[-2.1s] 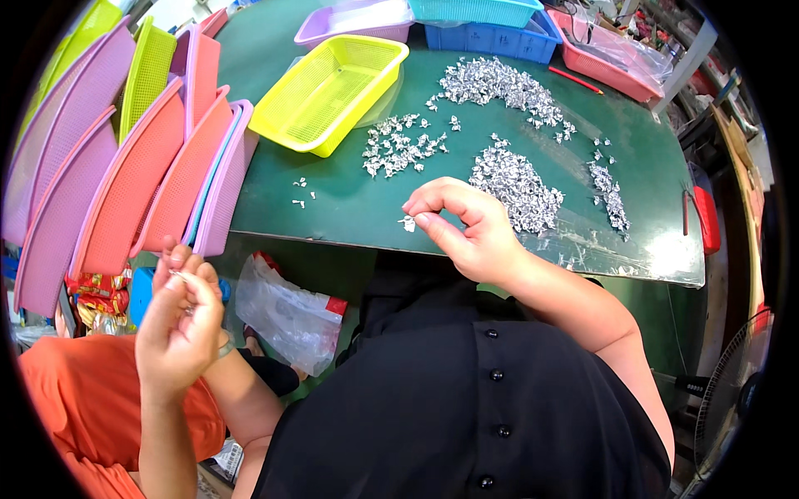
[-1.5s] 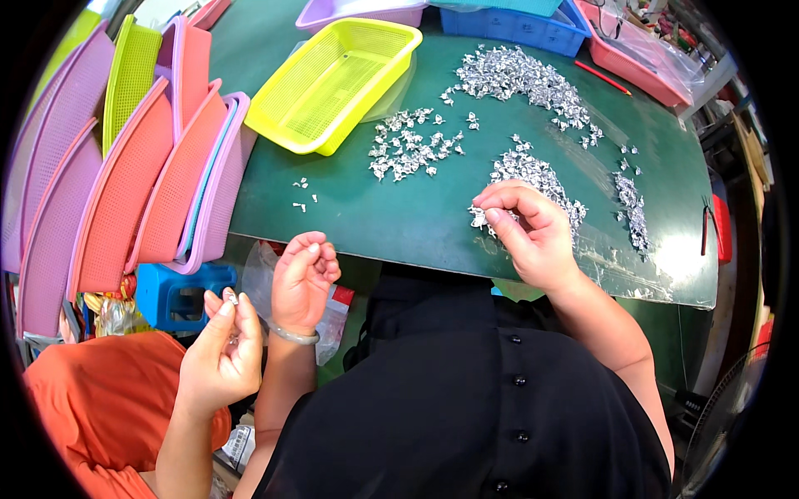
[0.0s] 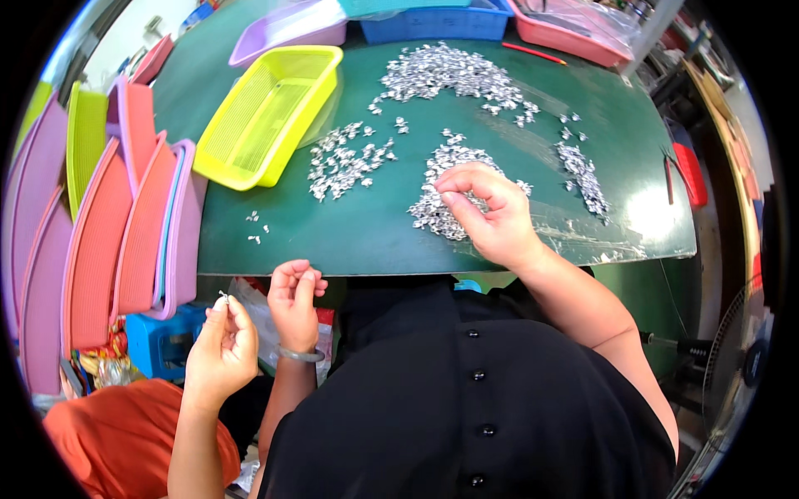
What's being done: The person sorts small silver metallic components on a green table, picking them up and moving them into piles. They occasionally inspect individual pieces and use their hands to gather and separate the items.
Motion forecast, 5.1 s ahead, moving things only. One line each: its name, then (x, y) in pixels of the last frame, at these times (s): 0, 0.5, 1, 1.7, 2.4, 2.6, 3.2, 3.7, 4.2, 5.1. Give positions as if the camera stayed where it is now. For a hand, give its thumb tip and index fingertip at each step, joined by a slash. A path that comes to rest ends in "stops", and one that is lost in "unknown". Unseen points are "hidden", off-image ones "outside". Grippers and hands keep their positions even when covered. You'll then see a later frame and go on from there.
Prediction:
small silver metal component: (431, 188) (627, 189) (619, 202) stops
left hand: (308, 272)/(306, 263) (343, 285)/(346, 273) (385, 261)/(391, 242) (386, 261)/(383, 235) (388, 270)/(379, 251) (391, 268)/(381, 248) (388, 267)/(384, 248) (387, 269)/(384, 250) stops
right hand: (451, 197)/(449, 191) (631, 193)/(631, 189) (626, 203)/(627, 197) (618, 168)/(617, 159) (538, 116)/(536, 115) (543, 112)/(543, 113) (538, 116)/(529, 107) (540, 117)/(536, 114) (516, 112)/(514, 114) (514, 106)/(513, 105)

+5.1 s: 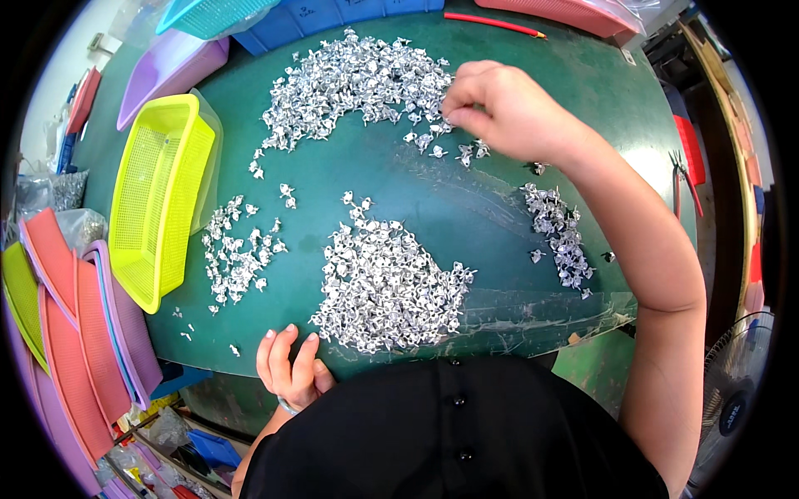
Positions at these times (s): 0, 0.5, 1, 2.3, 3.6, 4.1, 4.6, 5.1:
left hand: (312, 358)/(309, 337) (313, 359)/(309, 337) (316, 356)/(312, 336) (337, 360)/(326, 334) (329, 357)/(323, 334) stops
right hand: (459, 120)/(457, 118) (461, 128)/(457, 126) (455, 156)/(461, 151) (341, 105)/(339, 105) (349, 98)/(346, 94) (349, 90)/(349, 88) (365, 87)/(373, 92) (372, 99)/(374, 97)

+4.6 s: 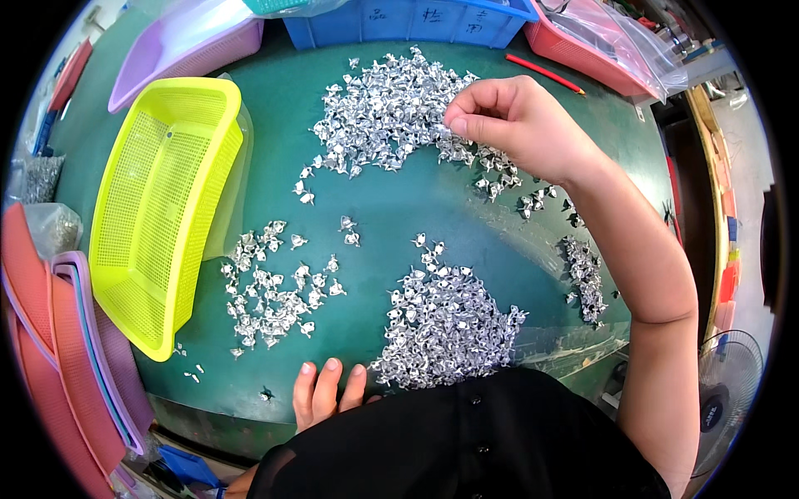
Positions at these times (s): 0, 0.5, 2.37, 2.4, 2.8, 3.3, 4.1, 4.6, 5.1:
small silver metal component: hidden hidden (318, 140) (317, 141) (290, 157) (268, 174) stops
right hand: (449, 123)/(449, 128) (454, 137)/(452, 134) (340, 126)/(335, 132) (339, 126)/(334, 130) (303, 135)/(301, 135) (334, 115)/(335, 111) (330, 183)/(312, 182) (327, 195)/(329, 194) (441, 232)/(427, 224)

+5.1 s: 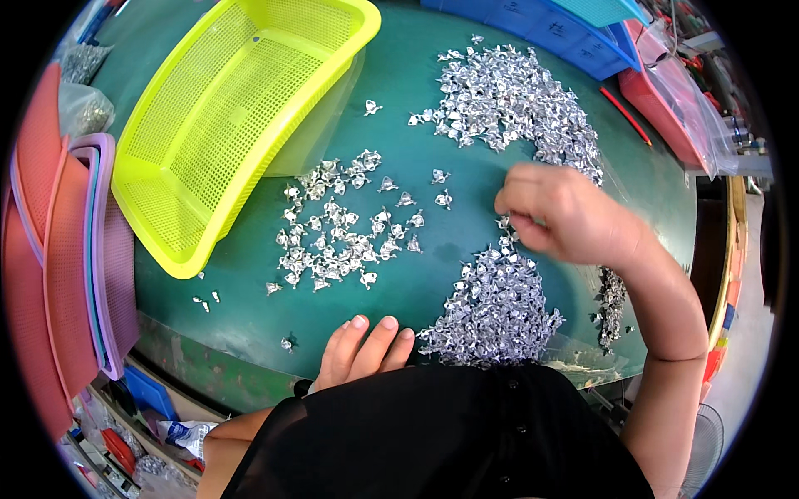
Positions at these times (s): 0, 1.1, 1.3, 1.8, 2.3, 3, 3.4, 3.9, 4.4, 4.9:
right hand: (519, 220)/(510, 209) (514, 168)/(489, 142) (509, 171)/(490, 154) (525, 184)/(503, 162) (505, 132)/(496, 117) (520, 112)/(519, 113) (532, 109)/(518, 100) (514, 148)/(503, 140) (529, 155)/(521, 147) (514, 172)/(519, 168)

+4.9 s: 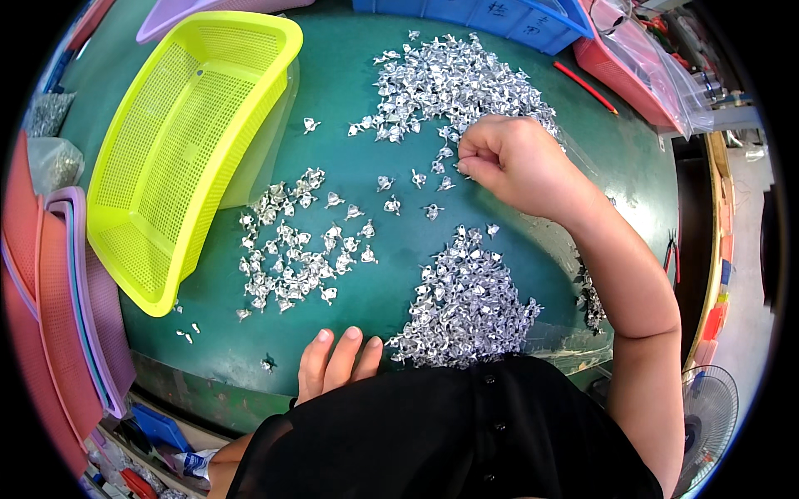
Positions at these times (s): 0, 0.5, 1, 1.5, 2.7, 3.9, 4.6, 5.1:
small silver metal component: (461, 166) (369, 175) (365, 182) stops
right hand: (468, 165)/(474, 160) (380, 161)/(386, 156) (394, 136)/(368, 134) (495, 218)/(460, 201) (476, 192)/(460, 169) (495, 155)/(476, 147) (479, 170)/(449, 148) (463, 149)/(446, 143)

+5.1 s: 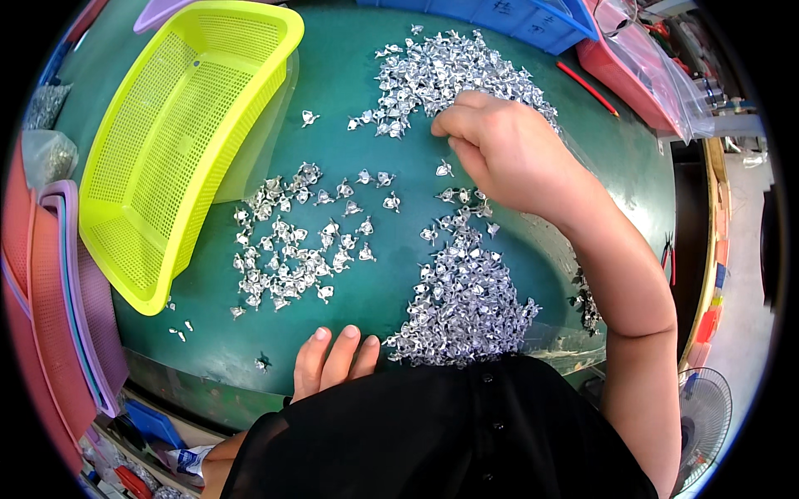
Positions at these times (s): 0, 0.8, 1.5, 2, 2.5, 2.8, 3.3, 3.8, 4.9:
small silver metal component: hidden hidden hidden hidden (440, 102) (506, 91) (437, 162) (437, 169) (437, 169)
right hand: (465, 146)/(448, 140) (441, 139)/(416, 123) (439, 138)/(430, 131) (427, 130)/(429, 125) (446, 101)/(443, 104) (506, 92)/(490, 81) (459, 166)/(451, 153) (487, 150)/(476, 142) (487, 150)/(465, 134)

